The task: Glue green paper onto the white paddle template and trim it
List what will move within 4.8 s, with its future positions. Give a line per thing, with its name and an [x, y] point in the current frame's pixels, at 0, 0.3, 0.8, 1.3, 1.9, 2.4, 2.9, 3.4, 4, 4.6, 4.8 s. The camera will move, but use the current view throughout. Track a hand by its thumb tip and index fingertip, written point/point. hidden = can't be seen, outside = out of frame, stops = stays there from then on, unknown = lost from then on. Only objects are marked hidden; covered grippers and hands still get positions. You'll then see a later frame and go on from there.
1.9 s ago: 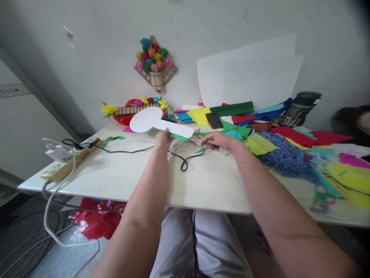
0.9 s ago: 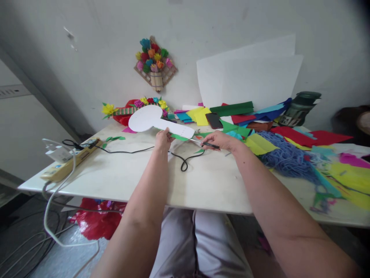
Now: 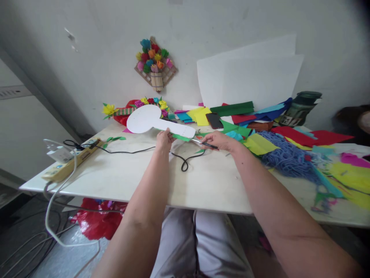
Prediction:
white and green paper paddle: [158, 123] [160, 123] [160, 123] [161, 122] [164, 122] [163, 123] [164, 123] [163, 123] [165, 124] stops
small green paper strip: [181, 138] [183, 138] [184, 139] [185, 140] [187, 140] [188, 140] [189, 140] [189, 141] [191, 142] stops
left hand: [170, 128]/[169, 129] [171, 128]/[170, 129] [172, 128]/[172, 129] [173, 128]/[173, 129] [176, 128]/[174, 130] [175, 128]/[175, 130] [175, 129]/[176, 130] [174, 126]/[175, 130] [176, 128]/[177, 130] stops
right hand: [200, 148]/[199, 146] [200, 148]/[199, 147] [200, 148]/[200, 146] [201, 148]/[200, 146] [199, 147]/[197, 142] [200, 147]/[198, 141] [201, 148]/[199, 138] [203, 148]/[203, 127] stops

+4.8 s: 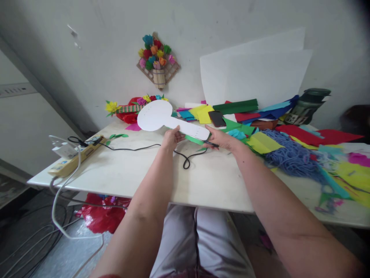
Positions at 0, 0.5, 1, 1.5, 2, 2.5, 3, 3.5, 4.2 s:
white and green paper paddle: [169, 121] [169, 120] [170, 121] [172, 121] [173, 120] [172, 120] [173, 120] [168, 119] [162, 120]
small green paper strip: [194, 141] [191, 152] stops
left hand: [180, 126]/[182, 129] [180, 124]/[182, 127] [177, 123]/[178, 126] [178, 125]/[180, 127] [179, 125]/[180, 127] [180, 125]/[181, 126] [180, 125]/[181, 126] [176, 123]/[177, 124] [172, 122]/[173, 123]
right hand: [203, 146]/[204, 125] [202, 145]/[203, 125] [203, 145]/[204, 124] [203, 145]/[202, 127] [202, 143]/[204, 124] [202, 144]/[205, 123] [203, 143]/[200, 129] [204, 145]/[200, 133] [209, 143]/[203, 136]

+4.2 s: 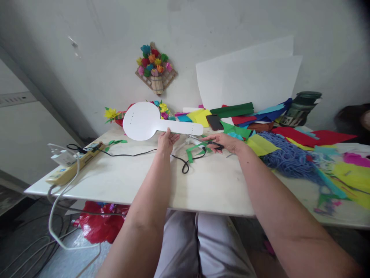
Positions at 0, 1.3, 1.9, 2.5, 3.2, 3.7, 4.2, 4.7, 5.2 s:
white and green paper paddle: [160, 125] [165, 122] [155, 124] [154, 130] [156, 131] [157, 132] [157, 130] [158, 124] [154, 124]
black-handled scissors: [208, 143] [214, 125] [209, 128] [196, 134] [197, 135] [196, 135] [198, 136] [208, 128] [206, 129]
left hand: [170, 127]/[171, 128] [175, 125]/[176, 127] [185, 130]/[186, 130] [181, 126]/[182, 126] [182, 126]/[185, 126] [184, 127]/[187, 127] [183, 128]/[184, 125] [183, 131]/[184, 127] [186, 131]/[185, 128]
right hand: [207, 147]/[201, 140] [204, 131]/[211, 126] [200, 130]/[206, 128] [186, 133]/[192, 134] [188, 131]/[191, 136] [188, 132]/[192, 135] [191, 131]/[194, 136] [198, 130]/[205, 127] [197, 131]/[204, 129]

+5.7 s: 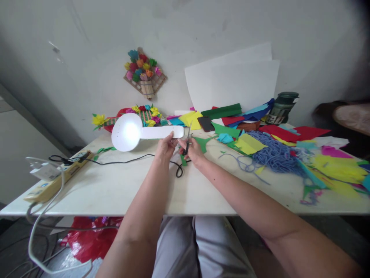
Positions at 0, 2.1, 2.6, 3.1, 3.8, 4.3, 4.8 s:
white and green paper paddle: [143, 133] [144, 136] [144, 136] [144, 136] [145, 136] [145, 133] [149, 124]

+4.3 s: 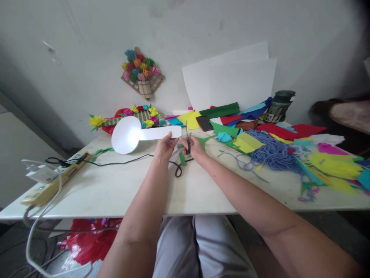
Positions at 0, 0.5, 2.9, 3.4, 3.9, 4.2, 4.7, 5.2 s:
white and green paper paddle: [143, 134] [147, 124] [150, 131] [157, 126] [154, 125] [153, 127] [153, 129] [156, 125]
black-handled scissors: [185, 141] [186, 139] hidden [197, 130] [188, 137] [182, 141] [182, 143] [184, 143]
left hand: [171, 134]/[170, 130] [171, 136]/[170, 132] [155, 133]/[156, 134] [161, 131]/[163, 132] [164, 129]/[165, 130] [166, 130]/[168, 130] [157, 134]/[164, 129] [161, 130]/[168, 129]

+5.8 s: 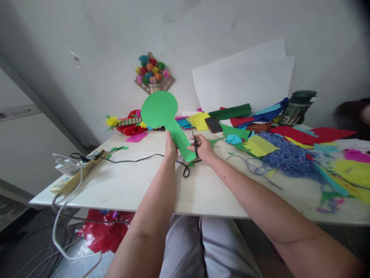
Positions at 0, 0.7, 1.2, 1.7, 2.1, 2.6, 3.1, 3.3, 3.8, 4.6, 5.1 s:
black-handled scissors: [195, 144] [200, 139] [200, 137] [204, 135] [201, 146] [201, 150] [202, 150] [201, 150] [200, 150] stops
left hand: [168, 130]/[175, 130] [183, 133]/[187, 139] [181, 134]/[183, 138] [179, 135]/[179, 136] [179, 137]/[177, 134] [181, 138]/[179, 135] [181, 139]/[180, 137] [181, 139]/[180, 137] [180, 136]/[181, 137] stops
right hand: [187, 147]/[191, 140] [191, 145]/[197, 138] [193, 143]/[198, 136] [200, 137]/[201, 139] [199, 151]/[201, 152] [198, 155]/[206, 158] [197, 155]/[204, 158] [198, 155]/[203, 158] [197, 155]/[200, 158] stops

